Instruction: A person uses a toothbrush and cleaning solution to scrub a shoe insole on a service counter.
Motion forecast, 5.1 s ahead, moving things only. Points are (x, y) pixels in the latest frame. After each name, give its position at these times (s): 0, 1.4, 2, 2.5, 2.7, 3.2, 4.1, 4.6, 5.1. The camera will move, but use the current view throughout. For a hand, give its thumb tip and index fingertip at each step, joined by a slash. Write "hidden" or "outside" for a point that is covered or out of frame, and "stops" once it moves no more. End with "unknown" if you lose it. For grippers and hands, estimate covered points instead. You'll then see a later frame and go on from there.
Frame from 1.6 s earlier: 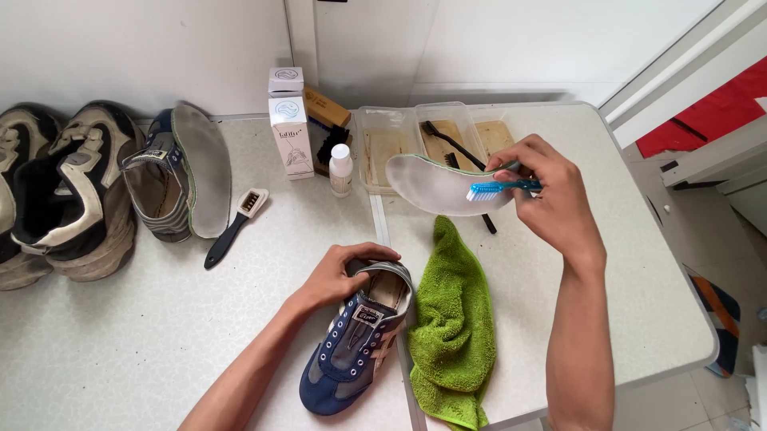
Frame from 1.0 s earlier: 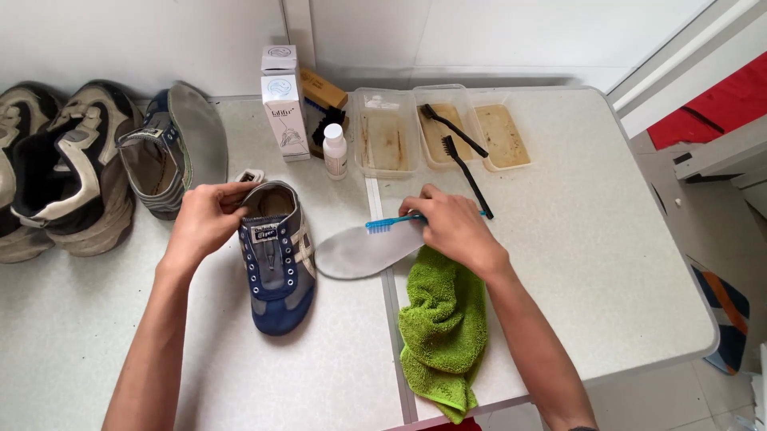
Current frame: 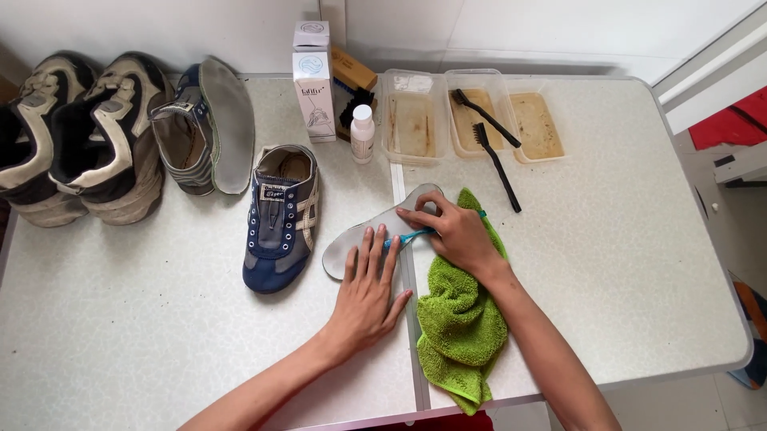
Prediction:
gray insole: (381, 233) (398, 233) (393, 240) (399, 244) (399, 244) (399, 242) (377, 248) stops
blue toothbrush: (431, 230) (442, 141) (448, 218) (444, 222) (451, 206) (453, 215) (459, 219) (447, 231) (456, 218)
left hand: (409, 289)/(398, 238) (404, 301)/(413, 256) (414, 308)/(411, 248) (415, 302)/(409, 251) (417, 297)/(409, 253) (417, 292)/(409, 253) (392, 284)/(397, 251) (401, 283)/(396, 250) (399, 284)/(395, 251)
right hand: (413, 224)/(408, 222) (438, 146)/(432, 133) (436, 219)/(445, 222) (431, 229)/(438, 232) (437, 207)/(438, 212) (434, 211)/(437, 217) (438, 217)/(452, 234) (432, 236)/(437, 242) (434, 221)/(445, 231)

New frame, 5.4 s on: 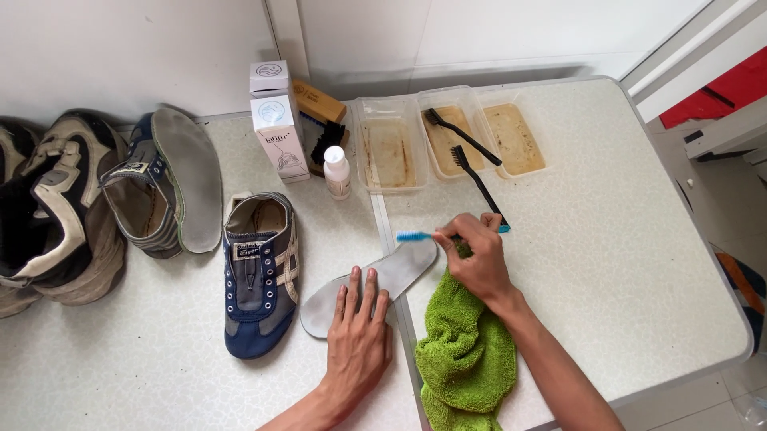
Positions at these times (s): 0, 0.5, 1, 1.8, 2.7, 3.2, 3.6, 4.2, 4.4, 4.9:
blue toothbrush: (452, 233) (437, 161) (452, 250) (449, 262) (434, 265) (458, 243) (450, 255) (461, 238) (454, 244) (456, 246)
left hand: (380, 324)/(385, 289) (380, 329)/(387, 288) (395, 317)/(392, 284) (399, 315)/(392, 285) (402, 313)/(368, 264) (400, 312)/(369, 263) (401, 312)/(370, 263) (401, 314)/(382, 263) stops
right hand: (429, 237)/(439, 241) (407, 164)/(409, 158) (446, 260)/(442, 266) (446, 271)/(440, 276) (427, 280)/(421, 283) (446, 255)/(449, 260) (436, 268)/(437, 275) (440, 240)/(444, 246) (436, 253)/(444, 259) (433, 251)/(439, 256)

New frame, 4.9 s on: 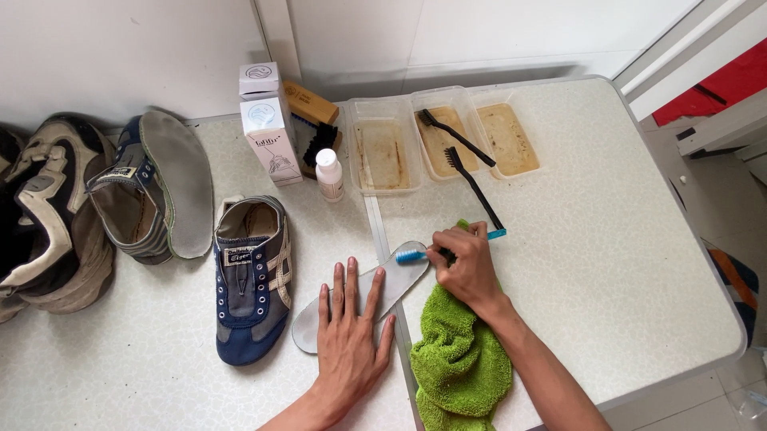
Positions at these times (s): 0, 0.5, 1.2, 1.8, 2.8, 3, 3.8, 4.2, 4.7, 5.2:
gray insole: (361, 298) (361, 298) (374, 279) (380, 276) (380, 271) stops
blue toothbrush: (449, 247) (450, 238) (439, 176) (436, 255) (440, 248) (429, 260) (422, 260) (434, 246) (426, 256) (423, 263)
left hand: (394, 317)/(380, 268) (385, 338)/(364, 270) (389, 320)/(371, 284) (392, 327)/(371, 272) (391, 319)/(351, 268) (390, 319)/(353, 269) (401, 322)/(372, 263) (401, 322)/(371, 262) (381, 327)/(358, 262) (385, 322)/(359, 264)
right hand: (426, 252)/(432, 257) (428, 245)/(433, 238) (412, 181)/(408, 175) (418, 269)/(425, 272) (419, 259)/(428, 266) (411, 278)/(415, 280) (407, 277)/(415, 284) (417, 260)/(422, 266) (406, 276)/(411, 273) (406, 281)/(408, 283)

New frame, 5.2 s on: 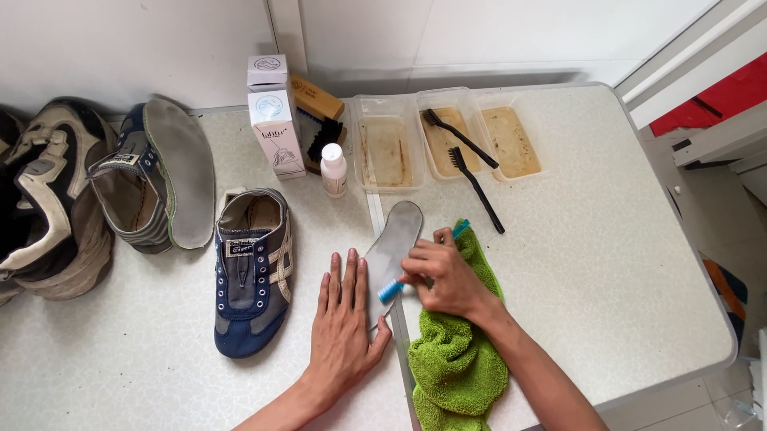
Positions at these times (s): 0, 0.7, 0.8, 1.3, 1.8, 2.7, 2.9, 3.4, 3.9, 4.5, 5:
blue toothbrush: (424, 261) (422, 267) (434, 256) (419, 268) (430, 262) (441, 198) (434, 249) (426, 266) (422, 264) (432, 250) (421, 264)
left hand: (385, 318)/(362, 259) (390, 313)/(376, 253) (391, 314)/(375, 253) (390, 313)/(378, 253) (391, 315)/(376, 254) (373, 306)/(370, 253) (374, 304)/(372, 251) (368, 299)/(371, 253) stops
right hand: (407, 278)/(408, 280) (409, 286)/(414, 291) (416, 269)/(418, 274) (406, 292)/(408, 295) (403, 270)/(412, 273) (416, 202)/(410, 190) (407, 267)/(402, 256) (407, 291)/(415, 298) (402, 284)/(410, 290) (412, 264)/(415, 268) (415, 286)/(413, 292)

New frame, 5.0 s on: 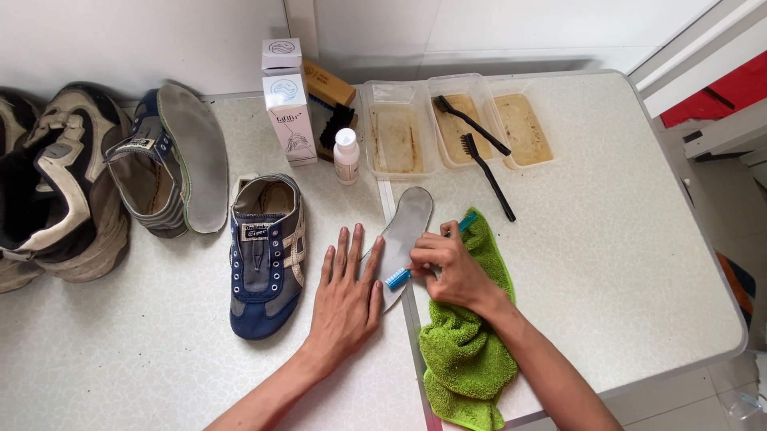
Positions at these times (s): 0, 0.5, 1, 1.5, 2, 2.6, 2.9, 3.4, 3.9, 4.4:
blue toothbrush: (431, 250) (449, 235) (450, 234) (445, 240) (456, 159) (450, 209) (443, 229) (451, 231) (458, 225) (463, 231)
left hand: (381, 284)/(381, 237) (380, 280)/(366, 253) (399, 294)/(374, 249) (406, 301)/(376, 248) (400, 290)/(363, 255) (402, 293)/(371, 259) stops
right hand: (426, 272)/(423, 278) (422, 242)/(425, 240) (421, 242)/(421, 234) (418, 253)/(419, 246) (420, 164)/(421, 157) (427, 223)/(417, 219) (427, 246)/(415, 241) (434, 248)/(421, 244) (440, 239)/(423, 230) (436, 239)/(432, 237)

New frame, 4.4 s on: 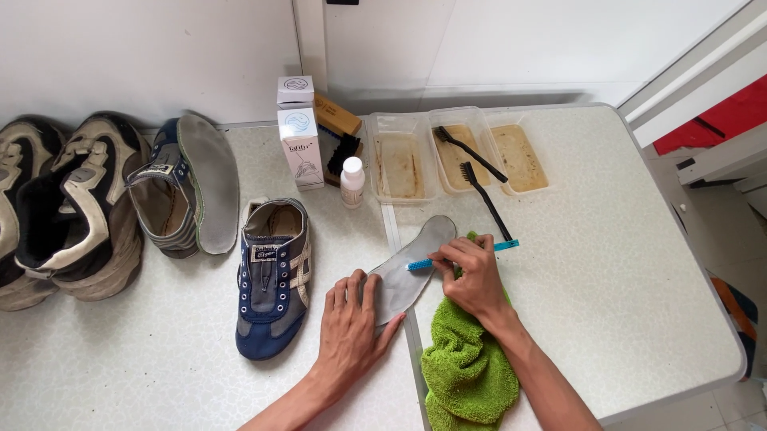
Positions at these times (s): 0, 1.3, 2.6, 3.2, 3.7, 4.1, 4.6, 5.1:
blue toothbrush: (463, 255) (452, 239) (463, 240) (460, 240) (460, 242) (458, 193) (450, 227) (442, 254)
right hand: (437, 263)/(433, 261) (432, 253)/(432, 258) (437, 245)/(435, 236) (435, 239)/(433, 235) (435, 242)/(433, 238) (427, 194)/(428, 189) (423, 234)/(420, 225) (423, 267)/(421, 268)

